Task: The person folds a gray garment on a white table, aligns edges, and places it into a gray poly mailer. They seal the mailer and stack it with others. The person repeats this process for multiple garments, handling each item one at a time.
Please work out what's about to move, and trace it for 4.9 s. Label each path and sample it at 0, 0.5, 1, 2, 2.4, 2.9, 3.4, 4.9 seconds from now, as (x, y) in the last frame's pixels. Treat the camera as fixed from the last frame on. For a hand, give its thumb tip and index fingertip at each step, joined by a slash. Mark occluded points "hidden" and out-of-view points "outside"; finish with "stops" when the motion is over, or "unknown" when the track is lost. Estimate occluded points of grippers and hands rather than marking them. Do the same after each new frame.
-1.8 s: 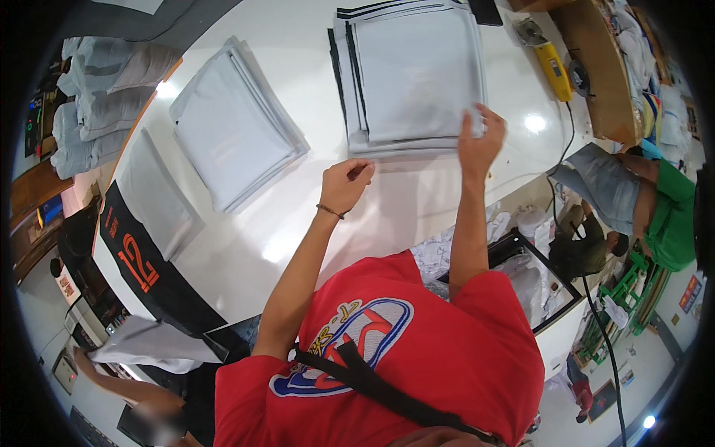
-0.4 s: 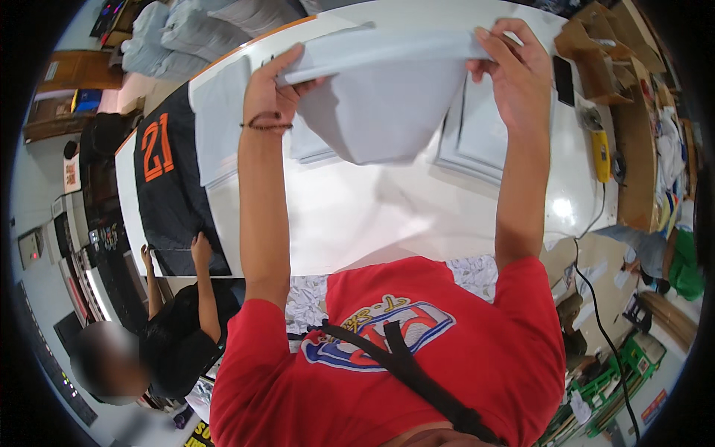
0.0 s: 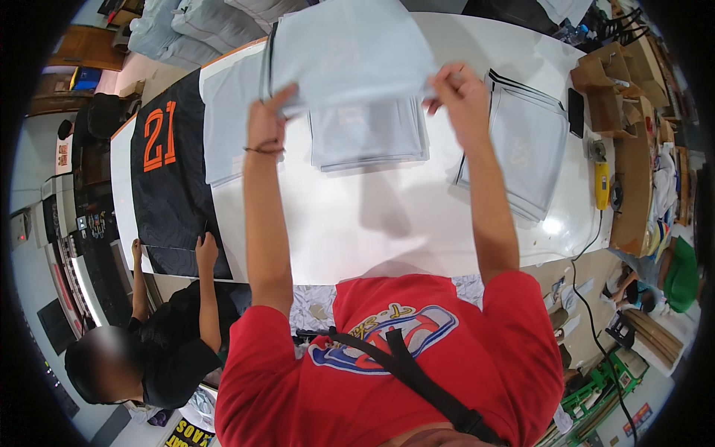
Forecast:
folded gray jersey with black trim: (349, 54) (358, 109) (361, 106) (361, 106) (361, 106) (361, 106) (361, 106) hidden
folded gray jersey numbered 22: (523, 145) (523, 145) (523, 145) (531, 146) (540, 141) (517, 178) (333, 35) (360, 125)
left hand: (287, 92)/(292, 88) (317, 145)/(308, 148) (382, 178)/(379, 174) (480, 203)/(478, 200) (512, 168)/(511, 183) (442, 113)/(448, 114) (277, 74)/(284, 68) (382, 204)/(382, 177)
right hand: (432, 81)/(436, 80) (423, 146)/(426, 143) (492, 175)/(494, 170) (540, 197)/(543, 201) (556, 182)/(555, 185) (573, 150)/(570, 142) (439, 57)/(443, 70) (394, 175)/(398, 178)

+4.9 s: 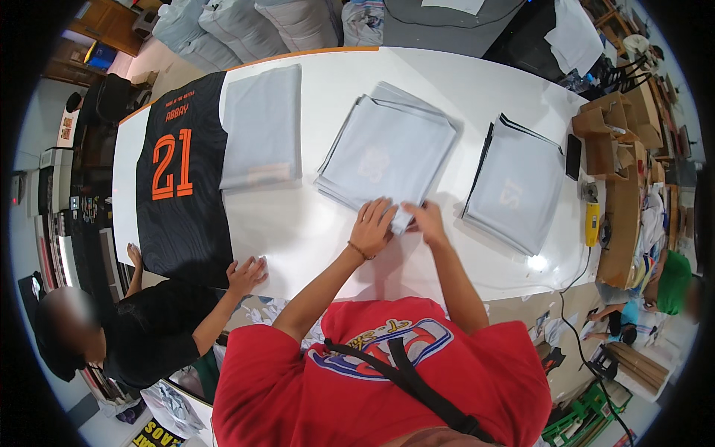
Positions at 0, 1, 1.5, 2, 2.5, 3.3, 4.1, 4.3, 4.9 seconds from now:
folded gray jersey numbered 22: (387, 156) (399, 179) (393, 191) (394, 186) (399, 187) (409, 175) (411, 154) (420, 158) (433, 148)
stack of folded gray jerseys: (389, 156) (400, 181) (395, 191) (396, 185) (401, 186) (406, 172) (409, 155) (417, 159) (430, 149)
left hand: (390, 231)/(394, 205) (366, 235)/(381, 219) (371, 257)/(377, 230) (370, 248)/(372, 231) (368, 247)/(375, 230) (389, 221)/(415, 196) (366, 182)/(354, 148) (376, 199)/(375, 159) (405, 197)/(399, 164)
right hand: (404, 205)/(407, 208) (407, 236)/(408, 236) (416, 251)/(410, 251) (392, 233)/(396, 235) (389, 242)/(392, 246) (488, 264)/(485, 270) (491, 264)/(485, 272) (491, 263)/(485, 272) (488, 270)/(484, 278)

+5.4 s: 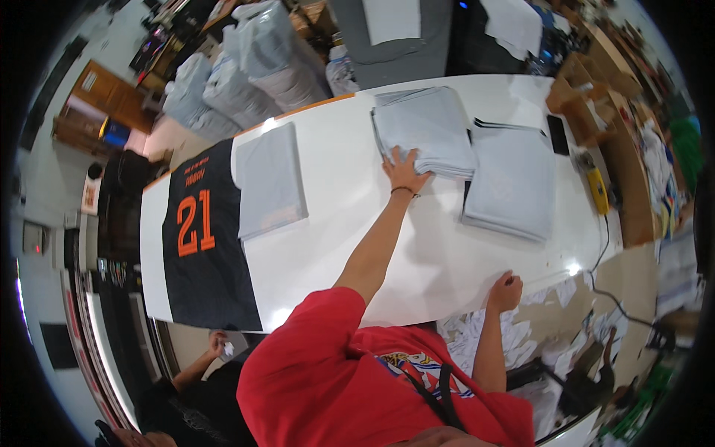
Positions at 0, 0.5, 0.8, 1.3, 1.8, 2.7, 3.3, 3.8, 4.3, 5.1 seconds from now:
left hand: (430, 176)/(416, 152) (333, 208)/(325, 194) (320, 221)/(310, 208) (414, 254)/(414, 252) (452, 226)/(448, 221) (459, 220)/(455, 212) (467, 212)/(462, 206) (473, 212)/(472, 207) (475, 213)/(473, 208) (474, 205)/(471, 205)
right hand: (510, 271)/(508, 281) (512, 272)/(510, 281) (510, 272)/(509, 280) (547, 249)/(543, 252) (477, 221)/(480, 214) (476, 212)/(475, 211) (481, 205)/(479, 204) stops

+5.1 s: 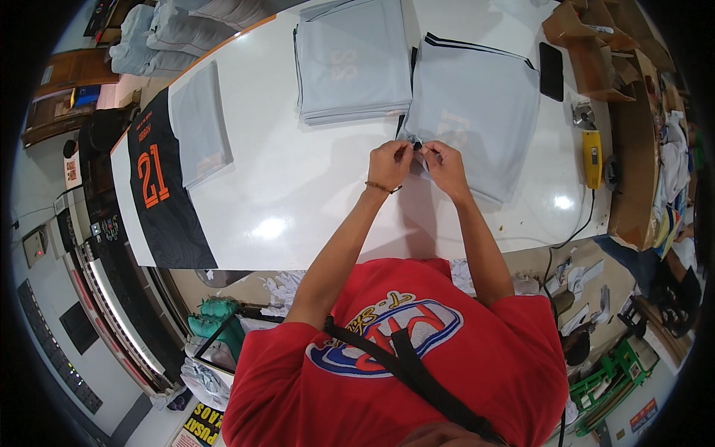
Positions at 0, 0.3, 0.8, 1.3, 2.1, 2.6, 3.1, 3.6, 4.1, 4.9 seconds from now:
folded gray jersey numbered 21: (473, 115) (473, 114) (468, 115) (468, 114) (440, 178) (174, 243) (168, 212) (195, 209) (181, 217) (181, 217)
left hand: (411, 147)/(409, 145) (409, 144)/(408, 144) (408, 146)/(393, 131) (430, 182)/(429, 188) (397, 145)/(402, 141) (146, 240)/(149, 233) (177, 249)/(181, 245) (198, 259)/(202, 260) (220, 230)/(220, 228) (400, 161)/(396, 145)
right hand: (426, 151)/(423, 149) (427, 151)/(425, 149) (513, 168)/(526, 164) (512, 179)/(516, 184) (515, 206)/(524, 201) (178, 230)/(182, 223) (200, 225)/(204, 222) (349, 195)/(347, 193) (414, 158)/(416, 153) (415, 154)/(417, 153)

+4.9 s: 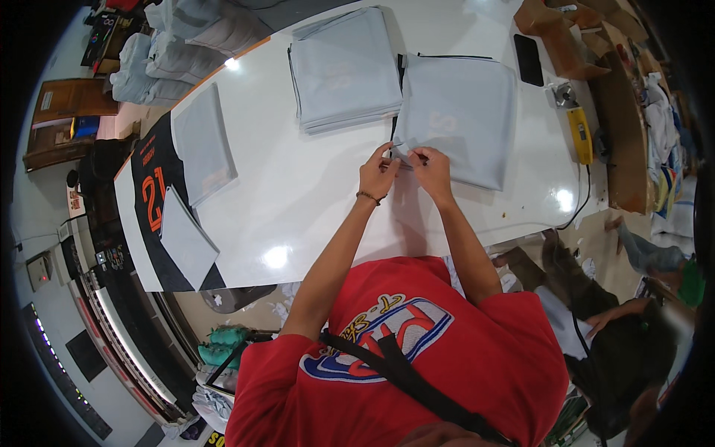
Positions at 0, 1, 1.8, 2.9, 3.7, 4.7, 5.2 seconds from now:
folded gray jersey numbered 21: (458, 120) (453, 120) (198, 273) (179, 244) (185, 240) stops
left hand: (398, 161)/(393, 148) (455, 183)/(459, 196) (183, 222)/(192, 210) (214, 262)/(222, 260) (358, 208)/(362, 207) (365, 211)/(367, 214) (331, 208)/(325, 213)
right hand: (412, 153)/(414, 153) (506, 168)/(509, 179) (277, 172)/(278, 161) (291, 226)/(292, 220) (425, 165)/(429, 158) (423, 143)/(424, 144) (418, 157)/(419, 153)

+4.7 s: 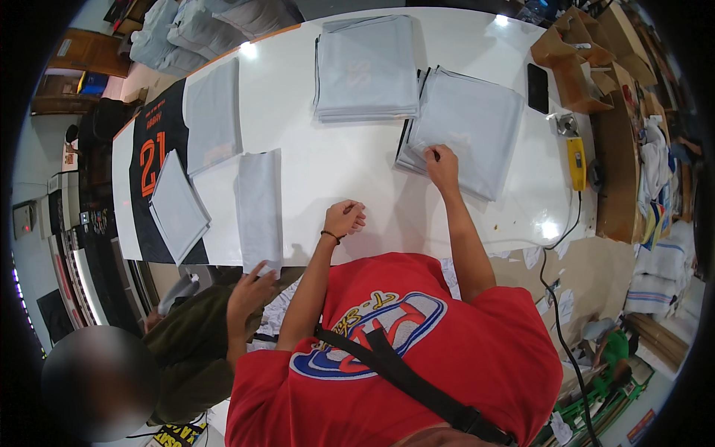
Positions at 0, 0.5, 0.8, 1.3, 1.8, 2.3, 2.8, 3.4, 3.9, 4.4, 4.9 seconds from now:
left hand: (362, 206)/(364, 210) (330, 198)/(323, 202) stops
right hand: (428, 149)/(428, 150) (422, 161)/(423, 158) (421, 158)/(423, 156) (426, 149)/(430, 149) (420, 163)/(421, 161) (417, 164)/(418, 160) (413, 164)/(417, 160) (409, 169)/(415, 163) (419, 163)/(424, 154) (414, 166)/(419, 158) (416, 160)/(420, 156)

